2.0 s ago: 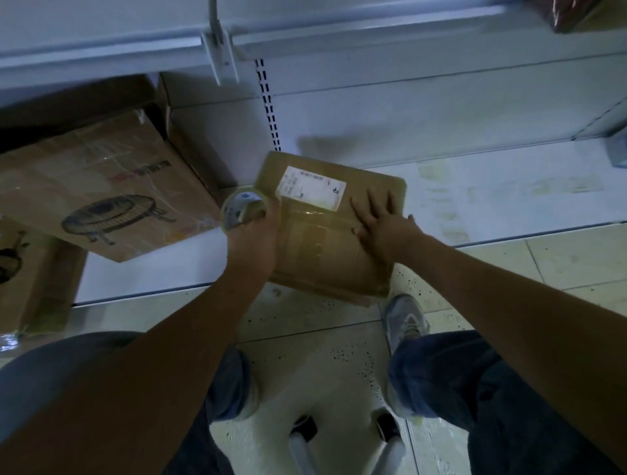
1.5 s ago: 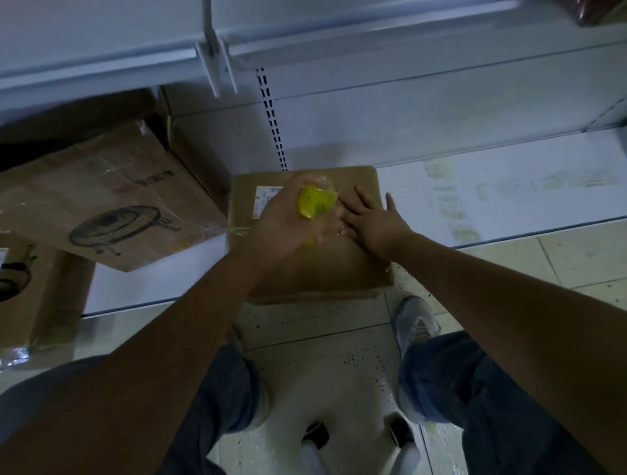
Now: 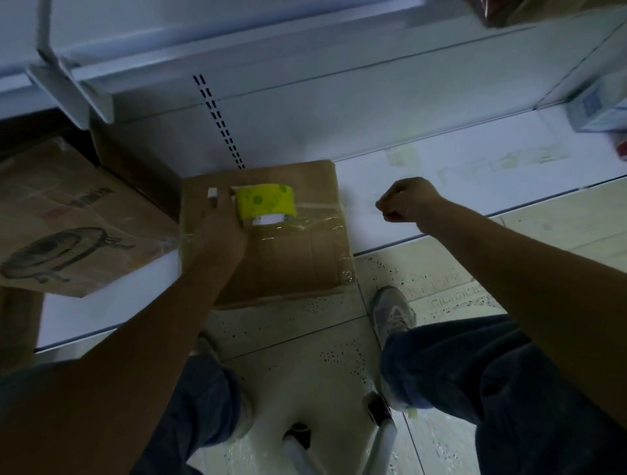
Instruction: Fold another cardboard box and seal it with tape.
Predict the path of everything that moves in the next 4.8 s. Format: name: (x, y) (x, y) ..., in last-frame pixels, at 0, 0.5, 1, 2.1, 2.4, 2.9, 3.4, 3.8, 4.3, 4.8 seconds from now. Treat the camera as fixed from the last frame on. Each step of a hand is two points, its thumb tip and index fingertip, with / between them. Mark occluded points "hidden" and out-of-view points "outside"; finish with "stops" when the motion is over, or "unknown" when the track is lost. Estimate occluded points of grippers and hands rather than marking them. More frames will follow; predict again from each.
small brown and red cardboard box: (266, 235) (266, 235) (266, 235) (304, 241) (294, 241) (284, 245) (292, 241) (350, 211) stops
yellow roll of clear tape: (265, 204) (270, 206) (270, 207) (246, 237) (212, 255) (163, 297) (178, 306) (304, 290) (323, 310) (323, 297)
left hand: (245, 214)/(231, 196) (253, 215)/(239, 214) (254, 215)/(243, 216) (239, 242)/(232, 207) (196, 259)/(196, 231) (202, 286)/(198, 274) (213, 283)/(206, 275) (308, 280)/(314, 272) (329, 276)/(329, 287) (313, 263)/(288, 234)
right hand: (377, 207)/(384, 206) (369, 218)/(373, 221) (355, 224)/(383, 222) (376, 196)/(372, 210) (367, 196)/(364, 214) (355, 193)/(357, 209) (319, 214)/(337, 190) (336, 223)/(345, 187) (322, 274)/(342, 197) (385, 223)/(424, 226)

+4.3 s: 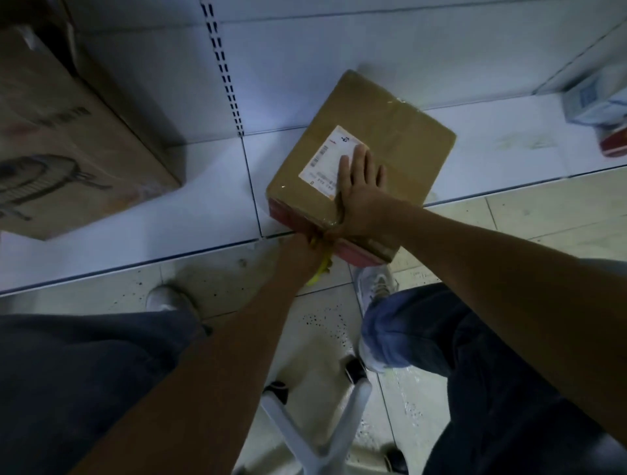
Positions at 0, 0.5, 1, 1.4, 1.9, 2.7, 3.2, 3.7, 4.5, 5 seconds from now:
small brown and red cardboard box: (361, 168) (360, 166) (300, 221) (288, 211) (263, 187) (256, 216) (256, 211) (261, 224) (250, 207) (222, 183)
yellow roll of clear tape: (318, 268) (318, 256) (337, 193) (303, 180) (254, 165) (268, 202) (274, 229) (280, 246) (278, 259) (271, 226)
orange utility knife: hidden hidden outside outside outside outside outside outside (274, 117) (235, 85)
left hand: (327, 235)/(325, 246) (312, 219)/(287, 188) (245, 157)/(220, 153) (210, 159)/(206, 132) (258, 134)/(267, 188) (272, 175)/(297, 206) (278, 168)/(284, 185) (286, 181)/(291, 207) (286, 216)/(287, 220) (261, 182)/(275, 183)
right hand: (320, 232)/(348, 154) (390, 185)/(425, 194) (379, 155)/(410, 136) (328, 173)/(381, 120) (297, 141)/(343, 96) (240, 149)/(244, 124) (252, 139)/(257, 120) unknown

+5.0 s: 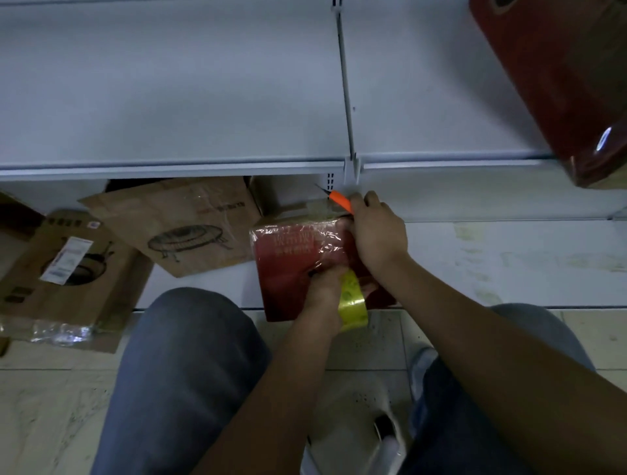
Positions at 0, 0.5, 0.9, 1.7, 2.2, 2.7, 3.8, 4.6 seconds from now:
small brown and red cardboard box: (318, 262) (319, 261) (320, 260) (314, 265) (324, 277) (327, 309) stops
yellow roll of clear tape: (351, 301) (345, 300) (339, 304) (328, 341) (305, 331) (285, 301) (261, 236) (283, 231)
orange utility knife: (342, 202) (334, 230) (424, 234) (360, 224) (363, 273) (346, 259) (419, 131) (419, 131)
left hand: (349, 268)/(359, 270) (342, 269)/(348, 270) (338, 273)/(347, 278) (329, 307)/(329, 313) (320, 306)/(317, 307) (286, 274)/(290, 282) (238, 184)/(252, 188) (237, 125)/(277, 179)
right hand: (352, 219)/(356, 203) (342, 236)/(345, 218) (433, 244)/(434, 230) (356, 234)/(370, 224) (372, 288)/(380, 274) (357, 279)/(354, 265) (236, 136)/(237, 140) (265, 134)/(268, 90)

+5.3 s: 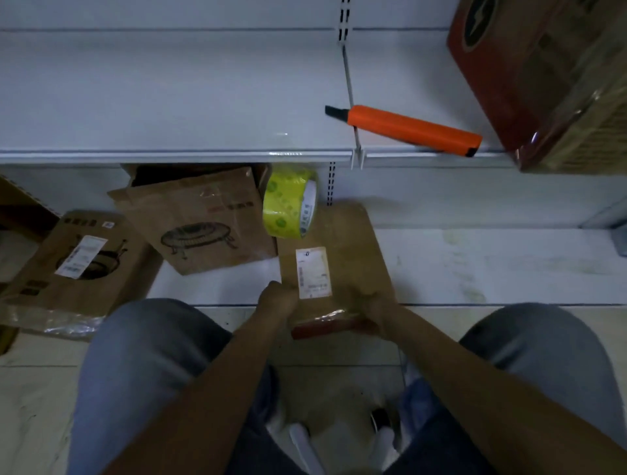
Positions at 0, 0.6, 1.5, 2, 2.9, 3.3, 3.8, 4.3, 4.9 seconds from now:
small brown and red cardboard box: (333, 269) (363, 256) (362, 271) (362, 271) (362, 271) (362, 271) (356, 259) (354, 256) (350, 255)
yellow roll of clear tape: (290, 203) (290, 203) (296, 225) (263, 281) (356, 338) (330, 335) (343, 337) (346, 338) (349, 340)
left hand: (295, 285)/(289, 295) (348, 308)/(353, 307) (310, 163)/(306, 184) (304, 214)/(307, 234) (386, 338)/(364, 326) (354, 327)/(339, 309) (364, 330)/(334, 296) (372, 326)/(346, 290) (360, 319)/(342, 284)
right hand: (343, 299)/(347, 309) (396, 294)/(395, 303) (366, 190)/(348, 185) (297, 196)/(278, 219) (466, 264)/(468, 265) (450, 251)/(447, 256) (418, 248)/(417, 257) (414, 256)/(434, 260) (373, 297)/(379, 303)

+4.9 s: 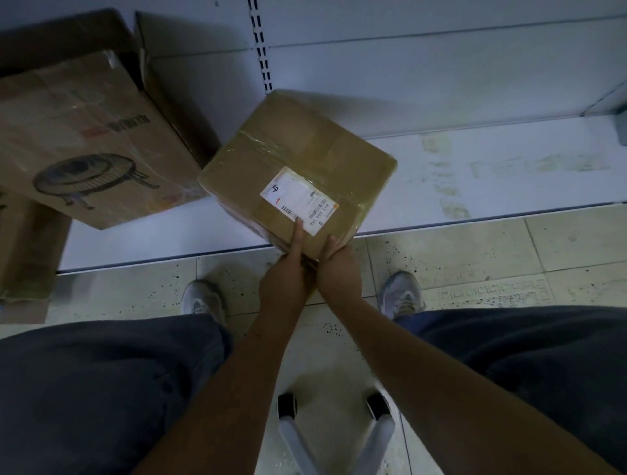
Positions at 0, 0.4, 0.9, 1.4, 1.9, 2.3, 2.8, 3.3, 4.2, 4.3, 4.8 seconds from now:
small brown and red cardboard box: (298, 178) (297, 177) (324, 194) (377, 202) (396, 171) (402, 169) (393, 181) (397, 155) (394, 147) (396, 144) (391, 149)
yellow roll of clear tape: (308, 285) (311, 286) (308, 273) (303, 258) (357, 263) (379, 254) (362, 249) (363, 247) (384, 252) (386, 257) (397, 254)
orange utility knife: outside outside outside outside outside outside outside (352, 166) (370, 166) (366, 156) (380, 217)
left hand: (319, 259)/(291, 219) (327, 260)/(293, 217) (323, 265)/(289, 199) (309, 226)/(284, 205) (354, 237)/(366, 241) (366, 215)/(376, 228) (375, 229)/(369, 229) (361, 235)/(360, 222) (374, 218)/(379, 217) (375, 224)/(380, 221) (384, 229)/(395, 225)
right hand: (332, 231)/(343, 235) (383, 157)/(388, 173) (398, 149)/(410, 161) (319, 188)/(337, 138) (362, 156)/(355, 120) (361, 155)/(355, 116) outside (356, 198)/(365, 145) (373, 185)/(375, 138) (369, 174)/(368, 136) (396, 214)/(406, 215)

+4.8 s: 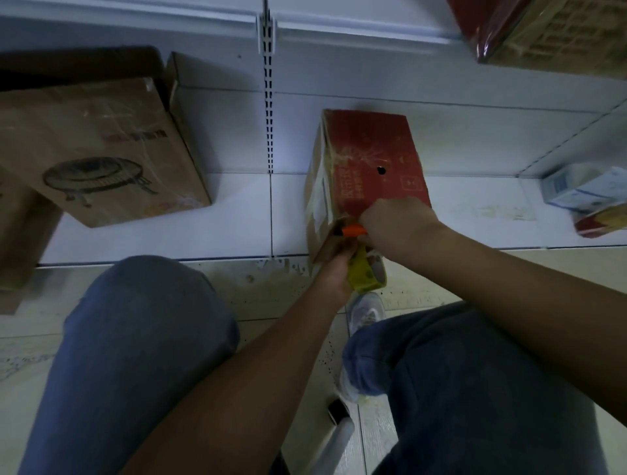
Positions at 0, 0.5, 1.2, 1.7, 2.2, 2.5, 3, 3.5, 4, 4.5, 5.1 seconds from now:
small brown and red cardboard box: (364, 181) (364, 181) (366, 181) (354, 205) (354, 205) (354, 205) (354, 205) (354, 205) (354, 205) (371, 178) (368, 180)
yellow roll of clear tape: (366, 268) (373, 264) (325, 267) (261, 216) (213, 114) (207, 133) (208, 114) (207, 112) (194, 89) stops
orange utility knife: (355, 231) (396, 225) (378, 176) (377, 177) (374, 180) (374, 180) (374, 180) (374, 180) (383, 177) (387, 176) (433, 162)
left hand: (357, 245)/(366, 242) (367, 234)/(368, 237) (339, 233)/(338, 244) (272, 166)/(273, 177) (169, 0)/(202, 34) (177, 28)/(198, 62) (180, 12)/(191, 55) outside/(207, 50) (68, 70)/(138, 105) (375, 212)/(369, 171) (355, 199)/(309, 176)
right hand: (367, 229)/(375, 232) (423, 222)/(421, 224) (386, 191)/(387, 160) (274, 115)/(274, 123) outside outside outside outside (333, 82)/(324, 69) (395, 193)/(402, 175) (421, 173)/(431, 186)

